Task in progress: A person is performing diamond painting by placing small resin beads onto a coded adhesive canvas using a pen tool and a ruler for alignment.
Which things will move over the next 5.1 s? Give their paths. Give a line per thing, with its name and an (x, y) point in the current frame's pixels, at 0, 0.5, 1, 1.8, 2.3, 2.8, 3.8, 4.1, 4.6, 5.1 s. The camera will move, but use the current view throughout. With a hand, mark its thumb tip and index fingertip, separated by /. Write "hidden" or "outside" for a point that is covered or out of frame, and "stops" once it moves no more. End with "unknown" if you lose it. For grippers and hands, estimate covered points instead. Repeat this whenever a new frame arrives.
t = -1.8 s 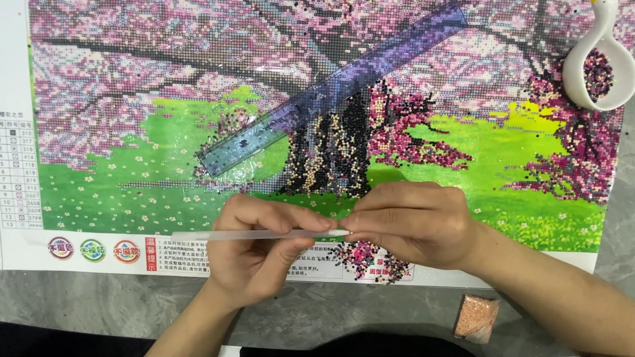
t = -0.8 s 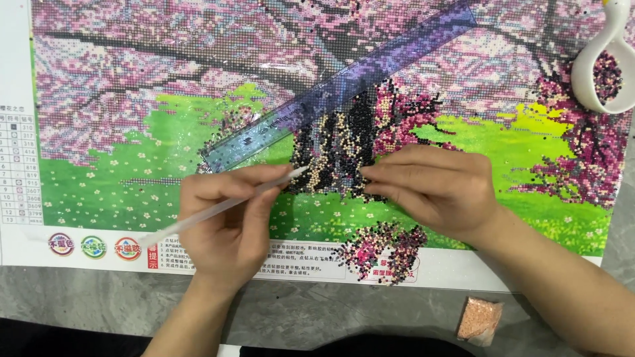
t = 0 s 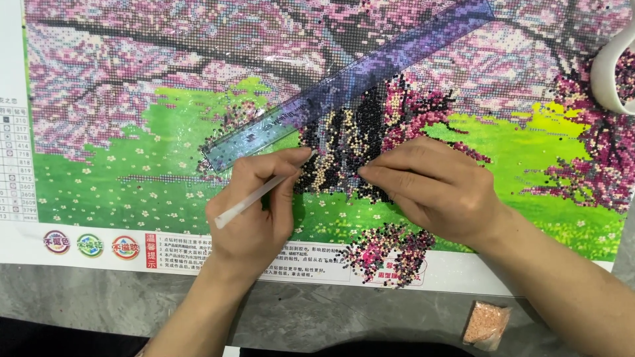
translucent white diamond painting pen: (266, 187) (262, 184) (229, 188) (306, 201) (317, 193) (324, 188) (322, 201) (369, 225) (384, 236) (384, 238)
left hand: (291, 171)/(288, 170) (290, 169)/(286, 168) (286, 182)/(261, 172) (359, 204)/(339, 193) (364, 195)/(337, 185) (365, 193)/(338, 182) (372, 216)/(356, 199) (392, 235)/(399, 219) (394, 232)/(401, 229) (360, 225)/(398, 229)
right hand: (371, 176)/(364, 173) (370, 173)/(358, 171) (366, 181)/(371, 165) (391, 192)/(414, 162) (394, 191)/(420, 161) (390, 194)/(419, 160) (467, 133)/(519, 92) (482, 105)/(523, 62) (450, 113)/(478, 74) (442, 114)/(468, 76)

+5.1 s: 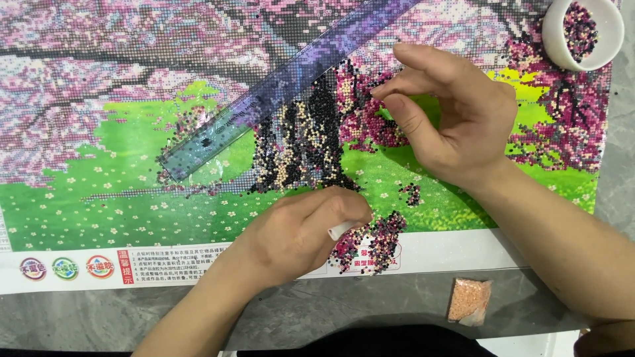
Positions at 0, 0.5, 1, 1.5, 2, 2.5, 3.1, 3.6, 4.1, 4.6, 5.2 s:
translucent white diamond painting pen: (347, 227) (302, 187) (149, 175) (233, 189) (232, 181) (223, 187) (233, 187) stops
left hand: (324, 217)/(359, 217) (346, 221)/(330, 195) (240, 185)/(197, 168) (273, 190)/(271, 173) (269, 185)/(266, 173) (256, 188)/(251, 185) (261, 187)/(256, 187) (261, 186)/(257, 184) (262, 188)/(256, 189) stops
right hand: (387, 94)/(403, 52) (386, 97)/(399, 55) (387, 98)/(397, 58) (387, 99)/(396, 63) (387, 98)/(395, 66) (384, 99)/(390, 70) (383, 100)/(389, 72) stops

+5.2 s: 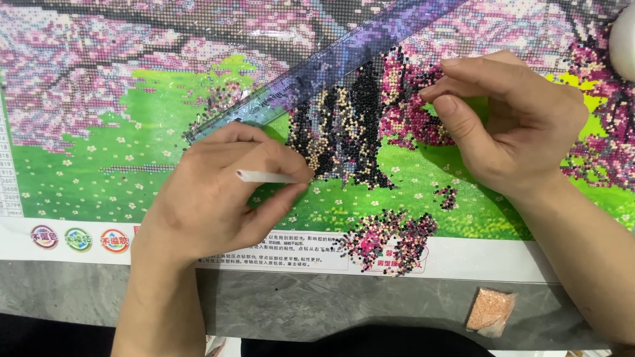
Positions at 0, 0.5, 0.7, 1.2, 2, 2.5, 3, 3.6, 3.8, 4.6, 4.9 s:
translucent white diamond painting pen: (274, 178) (271, 179) (257, 168) (279, 165) (273, 156) (284, 160) (279, 160) (291, 152) (294, 147) (290, 144) (283, 164)
left hand: (303, 178)/(299, 179) (308, 187)/(306, 179) (313, 196)/(305, 182) (308, 179)/(305, 175) (312, 183)/(308, 170) (310, 179)/(309, 170) (314, 183)/(312, 173) (344, 191)/(331, 165) (342, 186)/(328, 154) (344, 181)/(327, 150) (347, 194)/(335, 169)
right hand: (438, 93)/(448, 66) (439, 93)/(445, 72) (424, 109)/(417, 113) (408, 127)/(408, 124) (406, 131)/(406, 126) (405, 128)/(408, 123) (405, 127)/(406, 124) (359, 203)/(366, 190) (358, 218)/(366, 194) (363, 214)/(372, 203) (363, 216)/(369, 204)

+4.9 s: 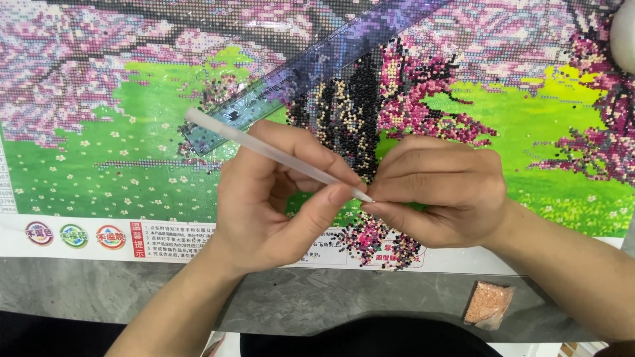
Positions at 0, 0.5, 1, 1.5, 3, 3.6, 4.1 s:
translucent white diamond painting pen: (279, 157) (272, 204) (285, 247) (287, 240) (269, 117) (277, 118) (233, 100)
left hand: (345, 187)/(332, 162) (353, 208)/(336, 190) (360, 214)/(339, 216) (362, 214)/(340, 211) (307, 160)/(292, 130) (307, 158)/(292, 127) (289, 137)/(266, 110)
right hand: (361, 210)/(367, 198) (365, 209)/(366, 197) (368, 204)/(366, 193) (367, 203)/(366, 190) (361, 197)/(366, 181) (360, 195)/(362, 184) (345, 183)/(317, 177)

